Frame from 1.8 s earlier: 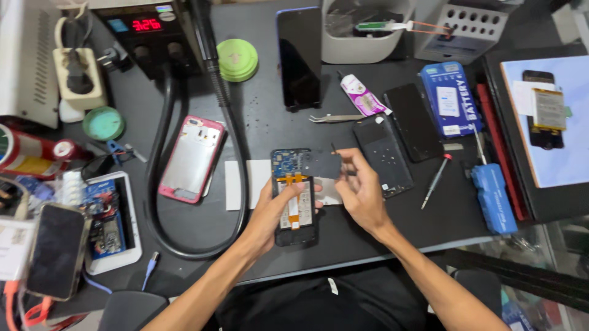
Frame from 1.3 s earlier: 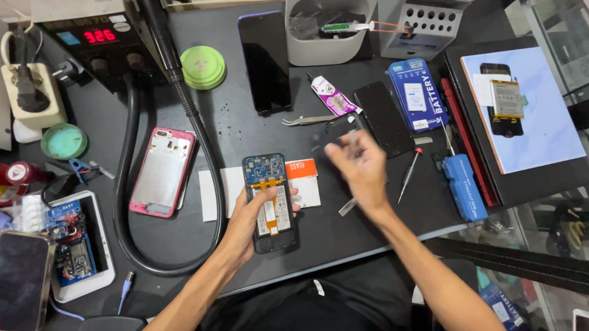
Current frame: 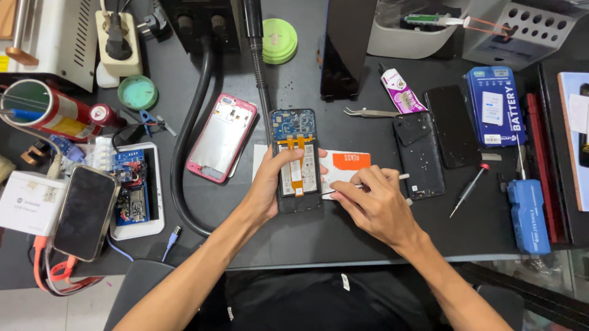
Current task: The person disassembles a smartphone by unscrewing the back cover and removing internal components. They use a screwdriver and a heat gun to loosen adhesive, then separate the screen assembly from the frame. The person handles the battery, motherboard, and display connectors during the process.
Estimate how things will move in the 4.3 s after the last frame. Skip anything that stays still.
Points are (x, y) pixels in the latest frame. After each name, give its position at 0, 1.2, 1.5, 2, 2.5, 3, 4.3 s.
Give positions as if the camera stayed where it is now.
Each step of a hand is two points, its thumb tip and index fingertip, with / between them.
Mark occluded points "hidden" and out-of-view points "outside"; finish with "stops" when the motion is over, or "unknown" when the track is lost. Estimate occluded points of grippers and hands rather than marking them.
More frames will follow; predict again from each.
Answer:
opened smartphone with blue circuit board: (296, 161) (308, 171) (309, 172) (304, 167) (310, 171) (311, 171) (301, 166)
small black bottom speaker cover: (301, 203) (304, 211) (304, 213) (305, 209) (308, 214) (309, 213) (304, 208)
slim white-handled pry knife: (387, 180) (389, 173) (389, 175) (393, 176) (391, 191) (396, 190) (337, 208)
left hand: (300, 151)/(311, 143) (316, 161)/(324, 155) (317, 163)/(323, 155) (309, 155)/(316, 148) (317, 162)/(322, 154) (319, 163)/(322, 152) (306, 154)/(310, 145)
right hand: (335, 200)/(335, 188) (331, 207)/(335, 199) (330, 209)/(333, 198) (320, 213)/(335, 193) (323, 214)/(345, 212) (326, 215)/(342, 207) (317, 218)/(328, 197)

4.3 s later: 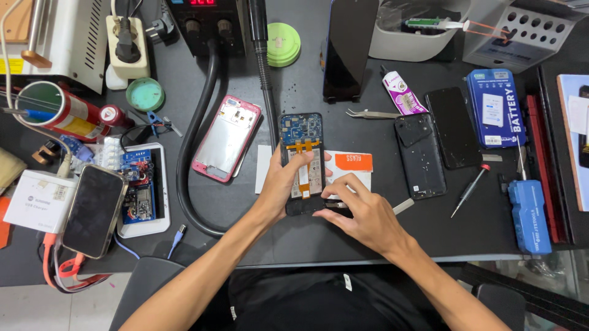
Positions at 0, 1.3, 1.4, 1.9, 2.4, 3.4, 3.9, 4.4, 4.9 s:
opened smartphone with blue circuit board: (303, 165) (299, 162) (301, 166) (320, 186) (314, 184) (327, 195) (324, 196) (331, 199) (331, 201)
small black bottom speaker cover: (306, 206) (357, 170) hidden hidden hidden hidden hidden hidden hidden
slim white-handled pry knife: (339, 203) (423, 159) (456, 145) (428, 144) (386, 151) (381, 174) stops
left hand: (308, 153)/(312, 145) (307, 151)/(312, 145) (308, 156)/(312, 150) (323, 179)/(338, 164) (318, 179)/(328, 162) (330, 194)/(341, 172) (328, 191)/(344, 172) (338, 198)/(346, 180) (338, 199)/(347, 183)
right hand: (319, 216)/(329, 195) (378, 165)/(376, 161) (409, 141)/(412, 134) (409, 137)/(411, 130) (374, 159)/(385, 135) (354, 187)/(358, 174) (365, 185)/(367, 173) (348, 191)/(354, 178) (349, 194)/(352, 182)

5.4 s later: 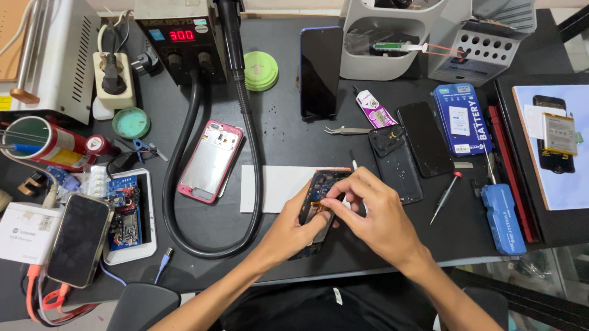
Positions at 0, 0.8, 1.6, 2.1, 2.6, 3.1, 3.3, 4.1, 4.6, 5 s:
opened smartphone with blue circuit board: (318, 213) (289, 185) (310, 202) (313, 205) (295, 190) (288, 184) (287, 183) (289, 186) (302, 191) (310, 200)
left hand: (329, 212)/(337, 184) (287, 171)/(303, 166) (302, 200)/(321, 174) (289, 172)/(326, 179) (265, 154)/(314, 167) (254, 151)/(303, 161) (253, 152)/(304, 165) (257, 157)/(298, 164) (269, 154)/(324, 167) (283, 163)/(334, 174)
right hand: (328, 204)/(334, 196) (334, 208)/(333, 198) (327, 207)/(327, 176) (327, 216)/(327, 206) (305, 287)/(310, 290) (319, 230)/(317, 215) (317, 227)/(311, 211) (319, 226)/(316, 213) (356, 186)/(356, 178) (353, 183)/(348, 171)

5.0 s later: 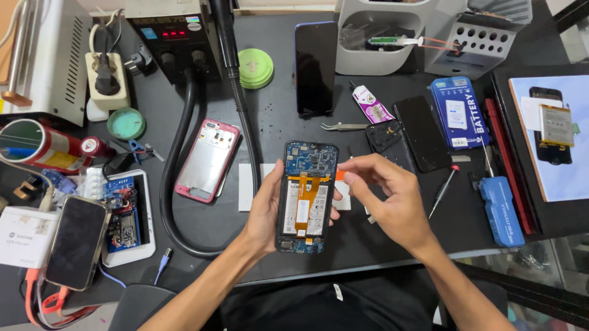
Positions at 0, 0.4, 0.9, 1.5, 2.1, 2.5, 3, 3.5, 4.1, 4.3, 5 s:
opened smartphone with blue circuit board: (306, 198) (300, 187) (296, 184) (307, 182) (304, 177) (310, 180) (309, 188) (309, 189) (318, 188) (318, 189) (321, 193)
orange card labelled GLASS: (341, 174) (341, 174) (332, 171) (346, 142) stops
black hot air gun with hose: (225, 35) (225, 35) (225, 35) (225, 35) (225, 35) (225, 35) (225, 35) (225, 35) outside outside (290, 27)
left hand: (278, 161)/(331, 171) (273, 160)/(314, 165) (266, 158)/(308, 166) (293, 167)/(272, 140) (282, 181)/(269, 165) (297, 192)/(275, 167) (269, 150)/(274, 142) (219, 62)/(241, 58) (202, 17)/outside (218, 47)/(230, 22) (248, 46)/(209, 10)
right hand: (349, 180)/(344, 168) (349, 170)/(343, 164) (335, 181)/(338, 157) (343, 172)/(342, 149) (316, 207)/(320, 155) (320, 205)/(325, 159) (318, 213)/(320, 166) (316, 211)/(318, 163) (320, 212)/(322, 165) (319, 211)/(321, 164) (329, 216)/(334, 156)

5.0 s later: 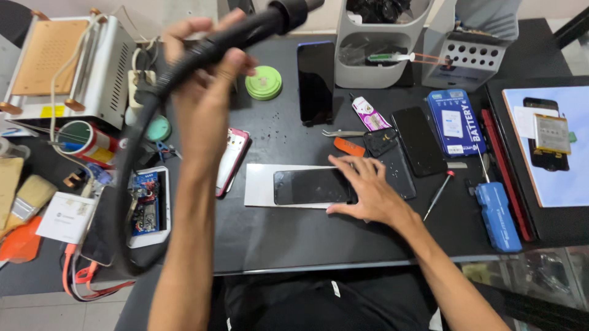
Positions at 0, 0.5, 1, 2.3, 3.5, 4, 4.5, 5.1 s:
black hot air gun with hose: (247, 31) (190, 43) (141, 54) (337, 159) (272, 138) (250, 141) (270, 157) (334, 166)
left hand: (239, 53)/(211, 29) (34, 30)/(61, 24) (41, 61)/(95, 37) (331, 156)/(352, 159) (259, 124)/(282, 128) (276, 130)/(263, 145) (298, 147)/(281, 168) (364, 167)/(342, 181)
right hand: (329, 214)/(334, 158) (333, 208)/(339, 167) (330, 210)/(336, 168) (388, 141)/(379, 141) stops

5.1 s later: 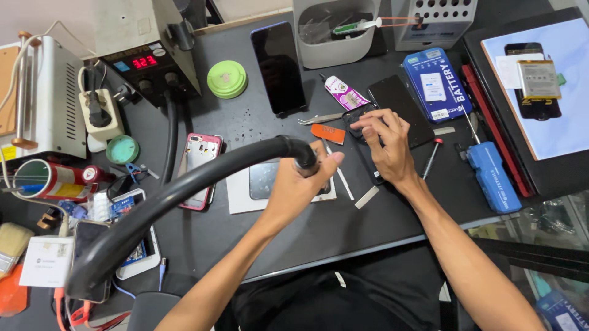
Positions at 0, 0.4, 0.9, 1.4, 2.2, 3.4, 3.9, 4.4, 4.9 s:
opened smartphone with blue circuit board: (287, 179) (287, 179) (287, 179) (287, 179) (287, 179) (287, 179) (279, 180) (265, 179) (265, 179)
black hot air gun with hose: (307, 164) (309, 143) (240, 138) (222, 150) (261, 162) (131, 136) (75, 130) (65, 127) (70, 131)
thin flat metal blade: (367, 197) (367, 197) (367, 197) (367, 197) (367, 197) (359, 210) (283, 198) (269, 181) (256, 165)
left hand: (339, 158)/(319, 177) (338, 134)/(332, 147) (263, 116)/(249, 138) (253, 140)/(233, 162) (292, 165)/(271, 185) (157, 113)/(146, 143) (100, 103)/(91, 135) (79, 100)/(75, 137) (90, 104)/(82, 136)
right hand: (363, 128)/(355, 127) (364, 128)/(355, 126) (362, 129)/(354, 127) (360, 129)/(351, 127) (359, 128)/(351, 127) (362, 215)/(364, 204) (284, 204)/(284, 193) (282, 188)/(284, 178) (258, 167)/(254, 162)

